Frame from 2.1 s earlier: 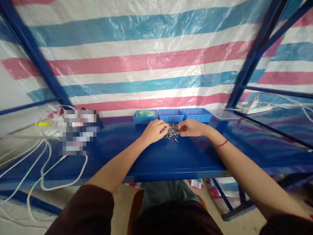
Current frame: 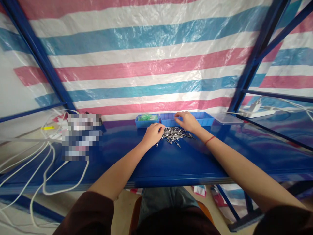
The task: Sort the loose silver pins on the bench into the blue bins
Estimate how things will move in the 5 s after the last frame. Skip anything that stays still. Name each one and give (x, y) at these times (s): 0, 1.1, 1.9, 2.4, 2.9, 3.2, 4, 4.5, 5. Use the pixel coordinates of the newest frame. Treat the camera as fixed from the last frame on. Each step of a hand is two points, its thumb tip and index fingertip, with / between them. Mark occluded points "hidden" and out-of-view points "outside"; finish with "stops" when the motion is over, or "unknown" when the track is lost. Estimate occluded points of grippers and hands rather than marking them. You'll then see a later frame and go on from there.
silver pin: hidden (171, 126) (170, 124) (169, 121) (176, 113) hidden hidden hidden hidden
left hand: (163, 128)/(165, 128) (170, 129)/(171, 129) (169, 125)/(169, 126) (167, 124)/(168, 123) (165, 124)/(166, 120) (167, 128)/(168, 125) (165, 131)/(167, 131) (166, 132)/(169, 130) (170, 131)/(170, 125)
right hand: (176, 119)/(175, 117) (170, 126)/(172, 127) (169, 125)/(170, 125) (171, 124)/(171, 122) (177, 114)/(175, 114) (179, 117)/(178, 114) (182, 138)/(182, 140) (184, 136)/(187, 137) (178, 127)/(175, 128)

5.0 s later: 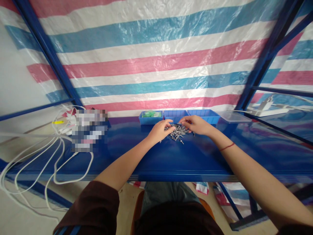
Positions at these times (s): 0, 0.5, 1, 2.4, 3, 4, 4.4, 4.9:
left hand: (174, 128)/(174, 122) (173, 123)/(173, 123) (172, 122)/(172, 120) (170, 119)/(172, 117) (172, 122)/(175, 123) stops
right hand: (182, 124)/(179, 126) (174, 124)/(173, 125) (177, 121)/(177, 119) (186, 119)/(186, 121) (187, 133)/(186, 134) (175, 124)/(175, 128) (174, 122)/(175, 120) (175, 122)/(176, 123)

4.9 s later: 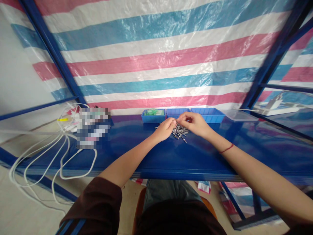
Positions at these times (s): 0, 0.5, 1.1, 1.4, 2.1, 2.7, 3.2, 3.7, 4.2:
left hand: (176, 121)/(178, 124) (174, 121)/(176, 119) (175, 124)/(177, 122) (176, 125)/(177, 123) (176, 126)/(178, 124) (179, 129)/(180, 127) (175, 127)/(177, 128) (178, 128)/(178, 128) (179, 126)/(179, 127)
right hand: (178, 120)/(179, 121) (188, 119)/(185, 120) (186, 133)/(185, 132) (186, 133)/(185, 134) (188, 133)/(186, 134) (184, 128)/(180, 129) (186, 126)/(182, 125) (179, 126)/(179, 125) (178, 123)/(178, 124)

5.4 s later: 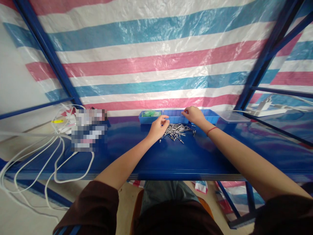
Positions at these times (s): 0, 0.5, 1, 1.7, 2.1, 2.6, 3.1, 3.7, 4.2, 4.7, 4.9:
left hand: (169, 121)/(169, 119) (169, 124)/(171, 122) (172, 127)/(174, 127) (173, 128)/(175, 128) (177, 133)/(179, 131) (178, 129)/(178, 130) (177, 127)/(175, 127) (172, 127)/(174, 125) (172, 129)/(174, 127) (177, 137)/(178, 134) (177, 135)/(177, 133)
right hand: (184, 111)/(185, 113) (184, 135)/(184, 136) (185, 134)/(182, 135) (185, 136)/(183, 136) (184, 133)/(181, 133) (177, 126)/(178, 127) (179, 126)/(178, 128) (182, 116)/(181, 117) (182, 139)/(181, 141) (182, 135)/(181, 136) (181, 132)/(180, 133)

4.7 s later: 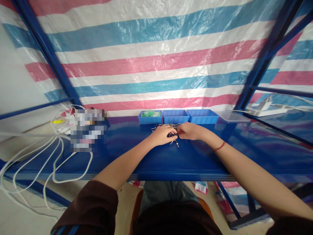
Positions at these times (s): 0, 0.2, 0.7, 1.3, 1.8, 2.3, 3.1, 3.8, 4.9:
pile of silver pins: (174, 133) (174, 133) (174, 133) (174, 133) (174, 133) (174, 133) (180, 131) (180, 132) (176, 132)
left hand: (176, 137)/(177, 135) (176, 135)/(176, 133) (174, 126)/(174, 129) (174, 124)/(174, 125) (173, 123)/(173, 124) (169, 126)/(171, 124) (175, 135)/(176, 125) (173, 137)/(174, 133) (159, 131)/(164, 126)
right hand: (181, 135)/(180, 136) (180, 132)/(179, 133) (171, 124)/(172, 125) (171, 121)/(172, 122) (174, 120)/(171, 122) (178, 112)/(181, 113) (185, 127)/(180, 128) (187, 130)/(182, 131) (190, 124)/(182, 126)

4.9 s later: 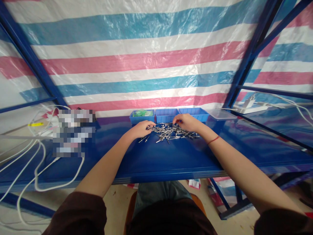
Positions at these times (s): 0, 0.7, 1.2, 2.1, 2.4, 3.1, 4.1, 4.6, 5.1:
pile of silver pins: (167, 131) (157, 131) (166, 132) (169, 131) (167, 132) (170, 131) (166, 132) stops
left hand: (151, 131)/(156, 126) (139, 125)/(144, 123) (145, 129)/(145, 126) (161, 133)/(158, 126) (166, 138)/(163, 125) (163, 133)/(162, 123) (153, 133)/(152, 131) (164, 122)/(162, 121) (162, 120)/(162, 119)
right hand: (181, 123)/(173, 125) (162, 136)/(159, 131) (175, 123)/(170, 124) (179, 139)/(176, 124) (171, 135)/(171, 131) (167, 118)/(165, 119) (176, 128)/(176, 131) (166, 121)/(166, 124) (165, 121)/(165, 122)

